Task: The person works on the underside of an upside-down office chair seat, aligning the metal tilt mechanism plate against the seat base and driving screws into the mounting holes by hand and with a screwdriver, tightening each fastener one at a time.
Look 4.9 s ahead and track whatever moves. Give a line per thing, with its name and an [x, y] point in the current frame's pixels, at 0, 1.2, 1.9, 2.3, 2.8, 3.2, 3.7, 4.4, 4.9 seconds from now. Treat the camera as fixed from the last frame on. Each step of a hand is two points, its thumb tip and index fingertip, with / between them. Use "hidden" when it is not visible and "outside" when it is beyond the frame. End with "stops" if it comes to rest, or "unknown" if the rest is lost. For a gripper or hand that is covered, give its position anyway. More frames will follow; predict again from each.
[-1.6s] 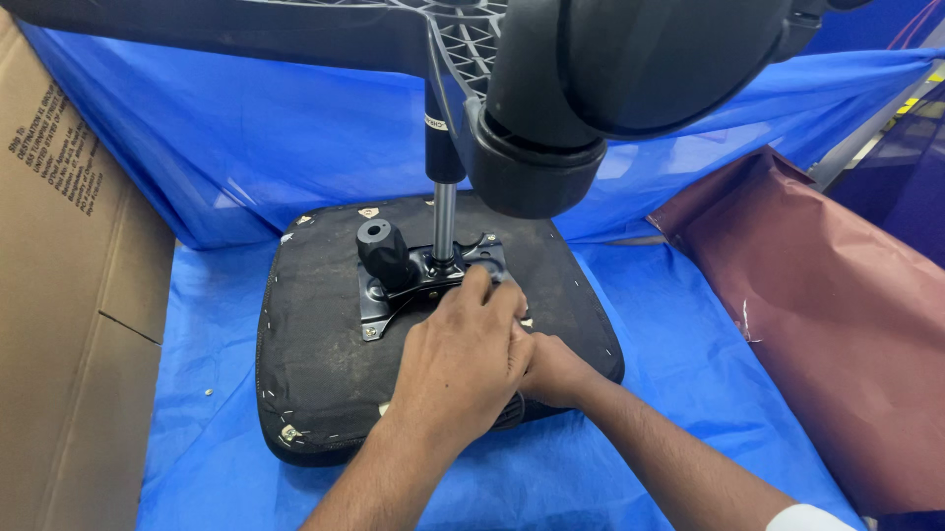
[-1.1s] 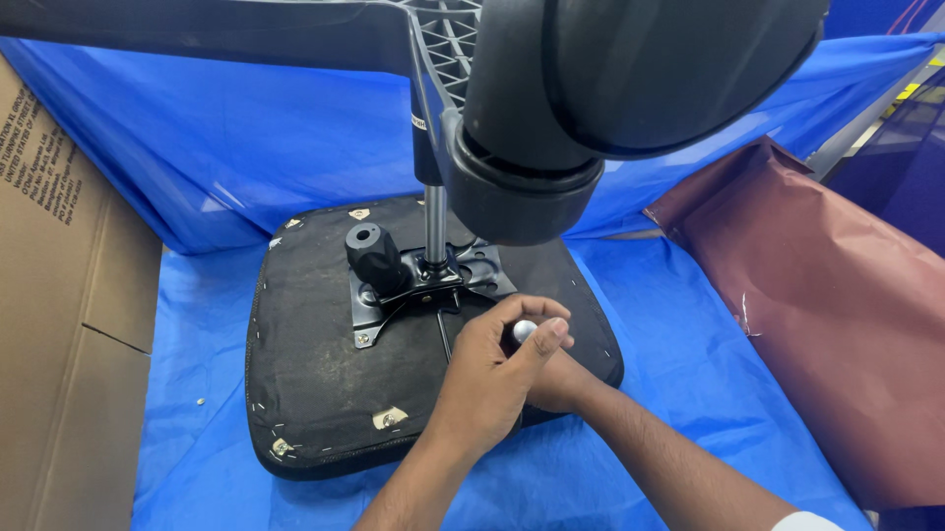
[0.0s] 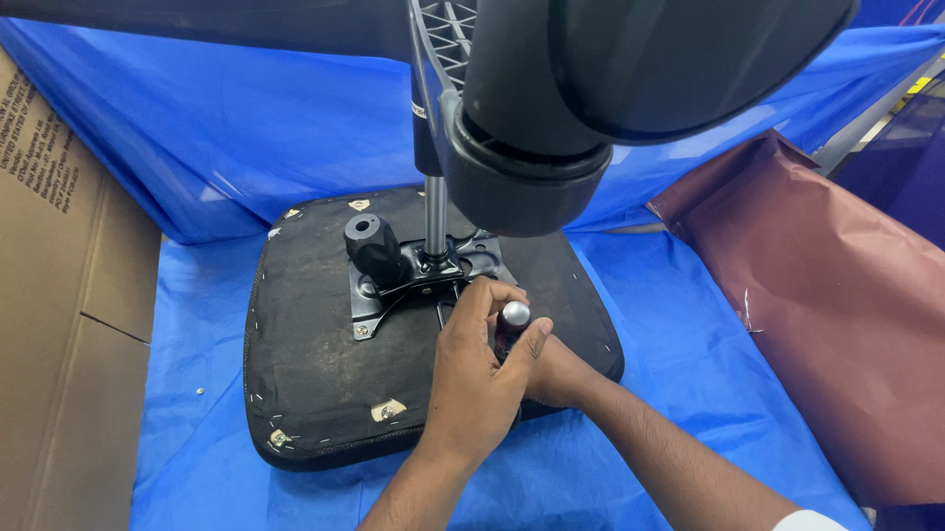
left hand: [545, 323]/[523, 308] [529, 315]/[501, 311] [521, 324]/[507, 312] [531, 321]/[509, 318] [533, 309]/[513, 303] [528, 317]/[509, 312] [527, 326]/[507, 322] [544, 319]/[521, 312] [534, 323]/[518, 306]
right hand: [482, 376]/[480, 342] [496, 382]/[500, 366] [497, 381]/[498, 356] [490, 384]/[495, 361] [489, 381]/[485, 338] [493, 383]/[494, 355] stops

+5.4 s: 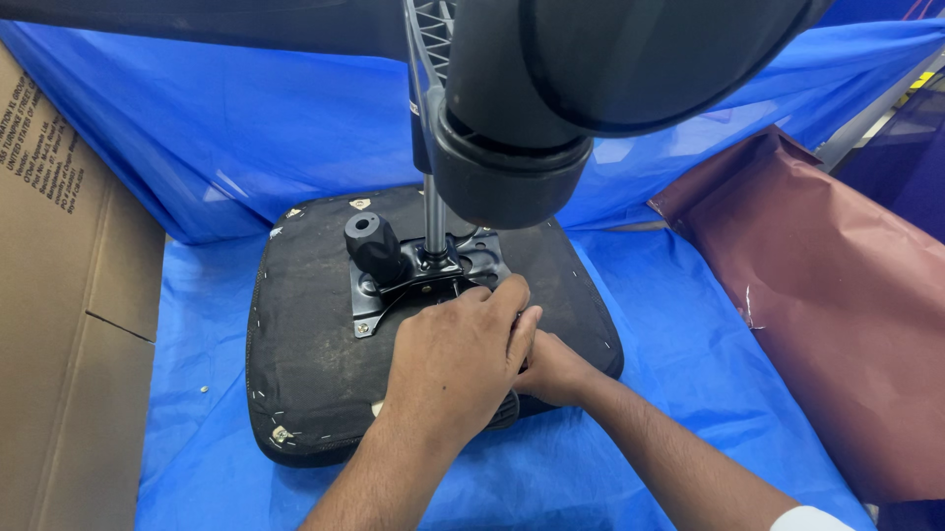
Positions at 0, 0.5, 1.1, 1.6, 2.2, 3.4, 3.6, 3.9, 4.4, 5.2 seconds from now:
left hand: [525, 323]/[502, 324] [531, 321]/[504, 335] [531, 326]/[512, 311] [515, 302]/[499, 295] [521, 310]/[497, 320] [530, 327]/[505, 330] [520, 327]/[499, 317] [516, 335]/[501, 313] [514, 333]/[499, 306] [513, 327]/[491, 305]
right hand: [491, 379]/[492, 351] [486, 375]/[486, 353] [493, 364]/[494, 355] [504, 383]/[512, 380] [499, 384]/[508, 373] [491, 366]/[493, 351] [497, 363]/[496, 353] [501, 357]/[499, 348] [509, 346]/[522, 363] [485, 354]/[492, 312]

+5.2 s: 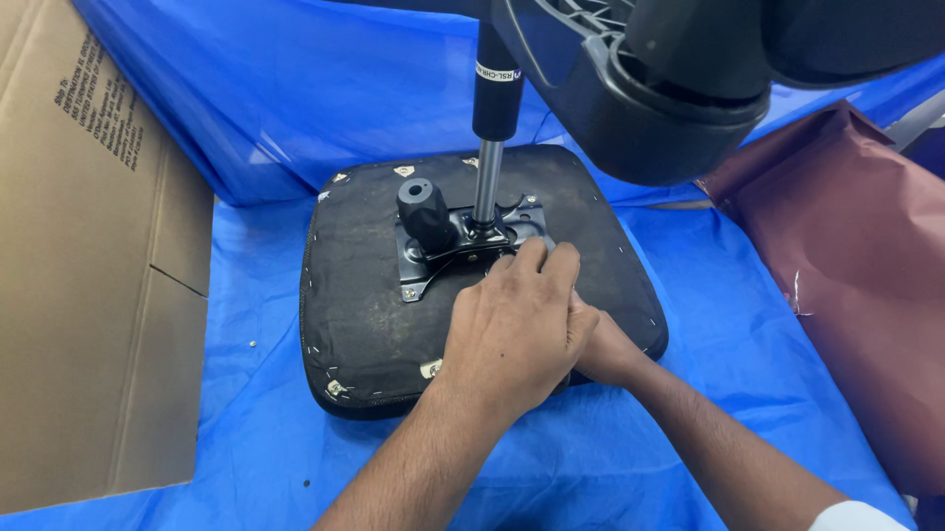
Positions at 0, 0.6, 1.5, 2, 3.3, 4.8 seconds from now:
left hand: [591, 291]/[567, 269] [588, 297]/[559, 298] [610, 292]/[581, 299] [620, 300]/[592, 296] [600, 292]/[580, 278] [584, 272]/[561, 279]
right hand: [535, 329]/[541, 289] [537, 337]/[540, 326] [539, 347]/[540, 324] [543, 344]/[539, 329] [543, 356]/[544, 333] [544, 358]/[544, 357]

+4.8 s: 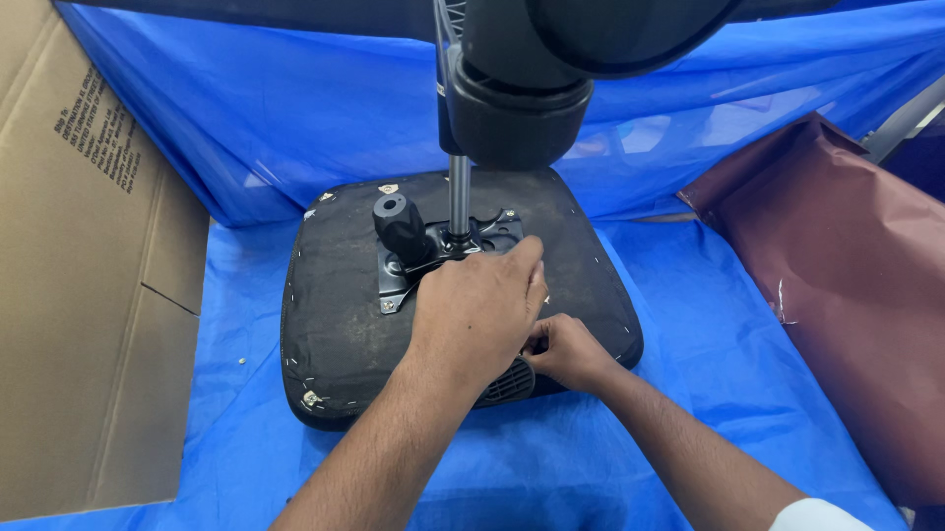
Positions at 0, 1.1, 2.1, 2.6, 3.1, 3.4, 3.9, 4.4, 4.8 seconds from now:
left hand: [537, 271]/[519, 279] [564, 275]/[534, 279] [540, 271]/[520, 273] [552, 282]/[527, 285] [551, 290]/[523, 303] [547, 287]/[525, 282] [552, 291]/[524, 294] [545, 287]/[523, 282] [538, 282]/[519, 282]
right hand: [520, 360]/[521, 359] [516, 361]/[513, 335] [518, 362]/[527, 357] [517, 366]/[520, 354] [521, 366]/[530, 358] [518, 364]/[521, 350] [517, 361]/[514, 336] [514, 355]/[515, 308] [509, 356]/[507, 313]

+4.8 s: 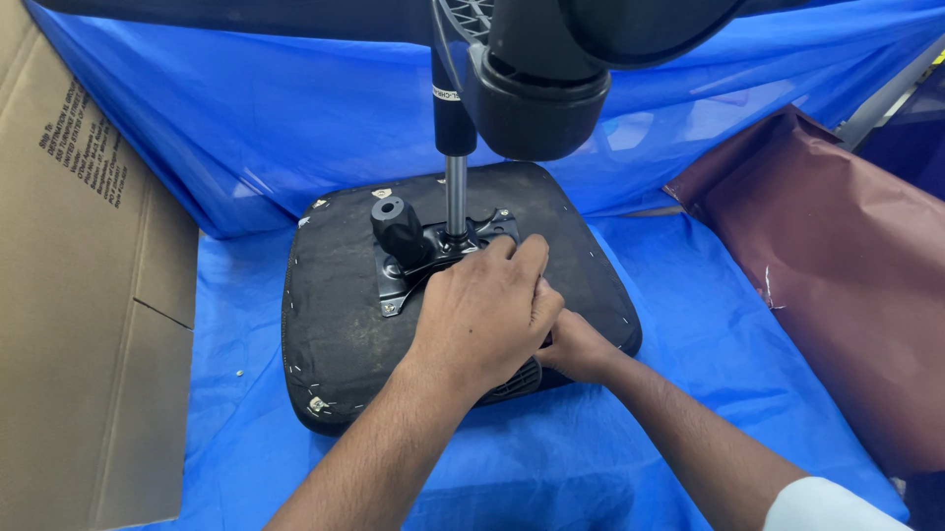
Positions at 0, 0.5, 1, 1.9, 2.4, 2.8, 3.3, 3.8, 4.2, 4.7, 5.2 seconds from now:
left hand: [546, 275]/[526, 276] [556, 277]/[528, 284] [564, 281]/[531, 291] [555, 289]/[534, 283] [557, 280]/[536, 278] [561, 287]/[535, 284] [568, 288]/[545, 277] [564, 280]/[546, 269] [565, 272]/[541, 273] stops
right hand: [514, 351]/[509, 309] [518, 359]/[518, 336] [516, 355]/[514, 320] [512, 345]/[515, 323] [517, 356]/[517, 319] [510, 348]/[516, 293] [509, 349]/[508, 305] [525, 359]/[528, 338] [529, 357]/[538, 352] [525, 358]/[527, 342] [524, 353]/[522, 333]

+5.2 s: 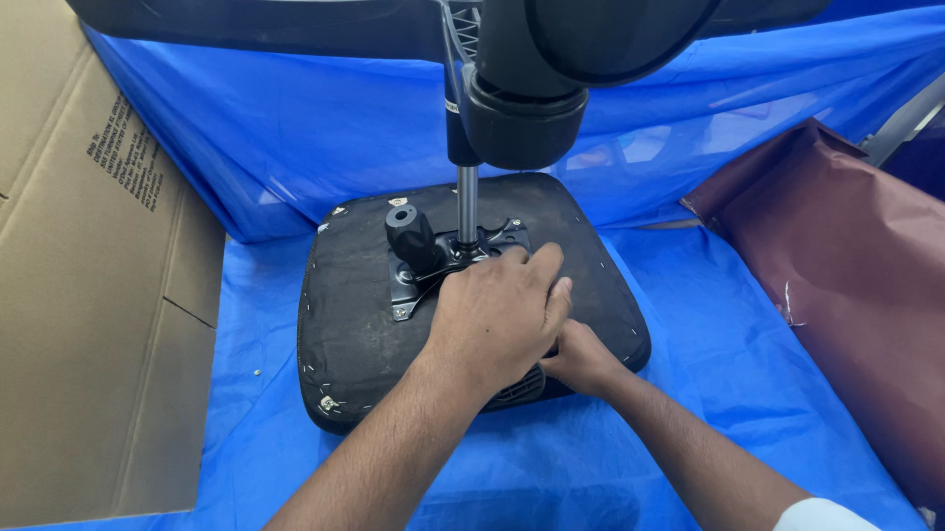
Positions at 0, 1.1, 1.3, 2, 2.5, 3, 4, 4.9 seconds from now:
screwdriver with patterned handle and silver cap: hidden hidden hidden [359, 328] [398, 349] [401, 346] [345, 343] [363, 350]
small metal screw: hidden hidden hidden [523, 352] [524, 350] [528, 335] [540, 298] [540, 298]
left hand: [561, 281]/[538, 286] [561, 295]/[535, 301] [555, 296]/[529, 308] [323, 340]/[337, 327] [407, 379]/[383, 343] [408, 376]/[385, 340] [351, 344]/[347, 335] [365, 320]/[356, 351]
right hand: [527, 360]/[526, 339] [526, 364]/[541, 359] [524, 365]/[527, 355] [518, 365]/[522, 361] [518, 362]/[524, 358] [529, 360]/[521, 354] [457, 336]/[448, 332] [424, 385]/[425, 379]

